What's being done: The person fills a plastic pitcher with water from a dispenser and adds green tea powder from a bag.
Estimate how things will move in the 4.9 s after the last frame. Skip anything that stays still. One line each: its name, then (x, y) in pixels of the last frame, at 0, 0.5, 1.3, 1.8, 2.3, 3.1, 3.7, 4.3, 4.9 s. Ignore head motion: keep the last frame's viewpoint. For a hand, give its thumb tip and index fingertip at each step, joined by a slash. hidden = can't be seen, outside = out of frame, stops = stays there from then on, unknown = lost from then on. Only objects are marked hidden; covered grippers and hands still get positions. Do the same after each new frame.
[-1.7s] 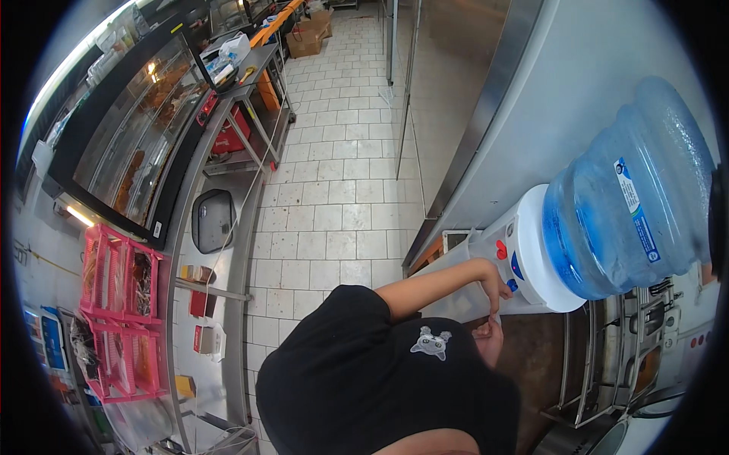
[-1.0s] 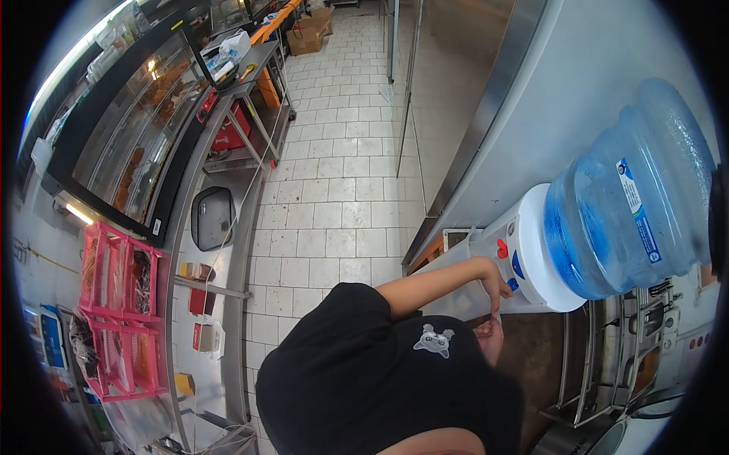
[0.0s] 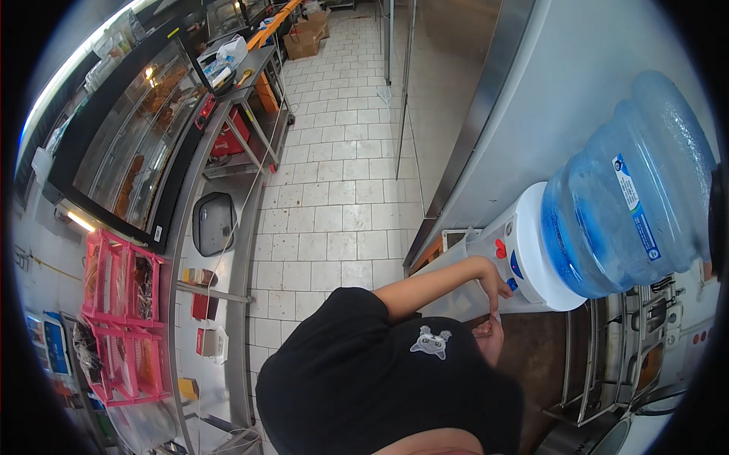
translucent plastic pitcher: (457, 290) (456, 291) (454, 290) (454, 291) (453, 290) (447, 280) (455, 280) (466, 299) (474, 299)
left hand: (491, 317)/(508, 295) (493, 316)/(509, 295) (494, 315)/(508, 294) (495, 309)/(507, 290) (505, 296)/(502, 286) (502, 295)/(501, 291) (493, 288)/(492, 286) (492, 283)/(490, 271) (492, 280)/(492, 268)
right hand: (493, 317)/(492, 324) (494, 316)/(491, 322) (492, 316)/(489, 319) (491, 315)/(490, 320) (489, 312)/(488, 320) (490, 318)/(486, 323) (486, 320)/(484, 320) (482, 317)/(481, 321) (481, 318)/(475, 320)

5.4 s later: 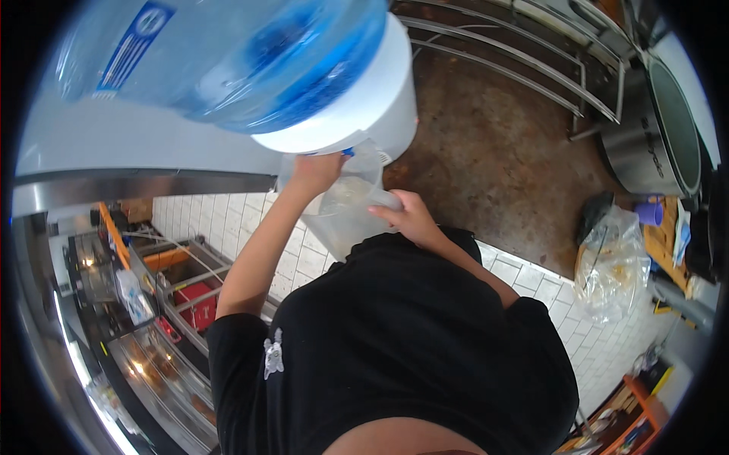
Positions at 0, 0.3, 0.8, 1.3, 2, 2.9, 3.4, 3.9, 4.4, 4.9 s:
translucent plastic pitcher: (339, 205) (340, 208) (327, 231) (423, 260) (578, 386) (685, 301) (688, 245) (694, 241) stops
left hand: (347, 157)/(343, 140) (354, 161)/(342, 143) (280, 234)/(277, 221) (367, 266)/(367, 256) (473, 298)/(474, 287) (602, 314)/(597, 311) (660, 278)/(660, 255) (662, 228)/(653, 221) (684, 280)/(679, 271) (672, 299)/(669, 288)
right hand: (371, 211)/(376, 208) (379, 205)/(386, 211) (374, 243)/(395, 252) (453, 316)/(457, 332) (559, 409)/(551, 420) (679, 332)/(674, 333) (683, 261)/(679, 260) (662, 306)/(662, 302) unknown

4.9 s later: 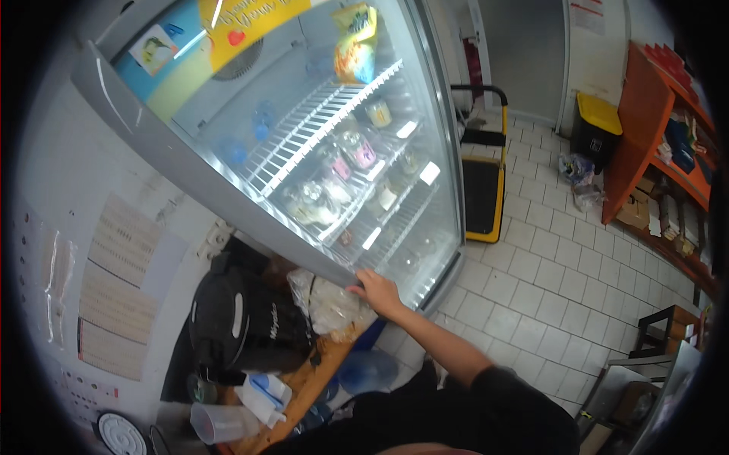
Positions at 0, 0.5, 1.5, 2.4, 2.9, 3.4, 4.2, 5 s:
glass refrigerator door: (336, 165) (354, 170) (554, 120) (558, 141) (560, 189) (548, 175) (475, 202) (284, 318)
green tea powder bag: hidden hidden hidden hidden hidden (427, 210) (322, 322) (266, 420)
left hand: (361, 378)/(357, 373) (382, 352)/(377, 346) (418, 331)/(414, 333) (423, 194)/(414, 187) (412, 194)/(404, 189) (423, 222)/(415, 210) (331, 344)/(348, 331) (254, 435)/(236, 424)
right hand: (350, 289)/(361, 279) (369, 299)/(388, 288) (567, 262)/(561, 273) (611, 304)/(606, 264) (622, 312)/(616, 268) (617, 310)/(608, 260) (475, 302)/(513, 276) (278, 384)/(267, 350)

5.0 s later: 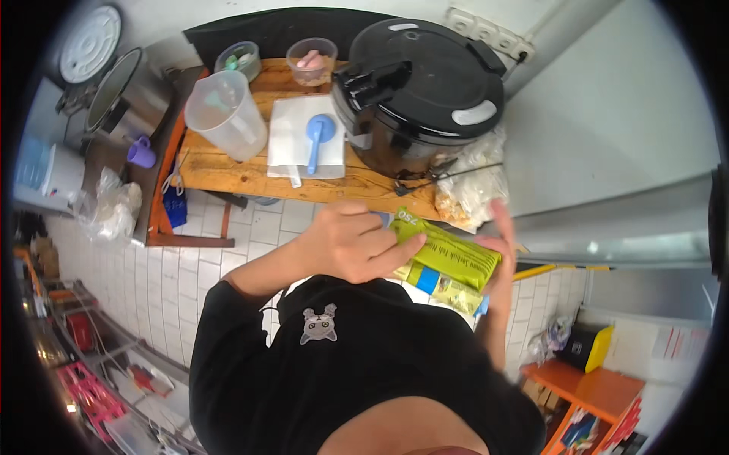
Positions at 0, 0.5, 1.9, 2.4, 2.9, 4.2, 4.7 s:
green tea powder bag: (440, 263) (362, 268) (175, 138) (155, 127) (137, 136) (162, 123) (171, 125)
left hand: (399, 263)/(415, 236) (341, 274)/(357, 260) (146, 129)/(148, 117) (143, 135)/(153, 118) (134, 143)/(142, 121) (143, 141)/(158, 122) (155, 137)/(176, 118)
right hand: (493, 247)/(534, 223) (390, 271)/(375, 228) (180, 149)/(196, 109) (169, 128)/(172, 110) (143, 145)/(148, 112) (164, 147)/(175, 103) (178, 142)/(194, 92)

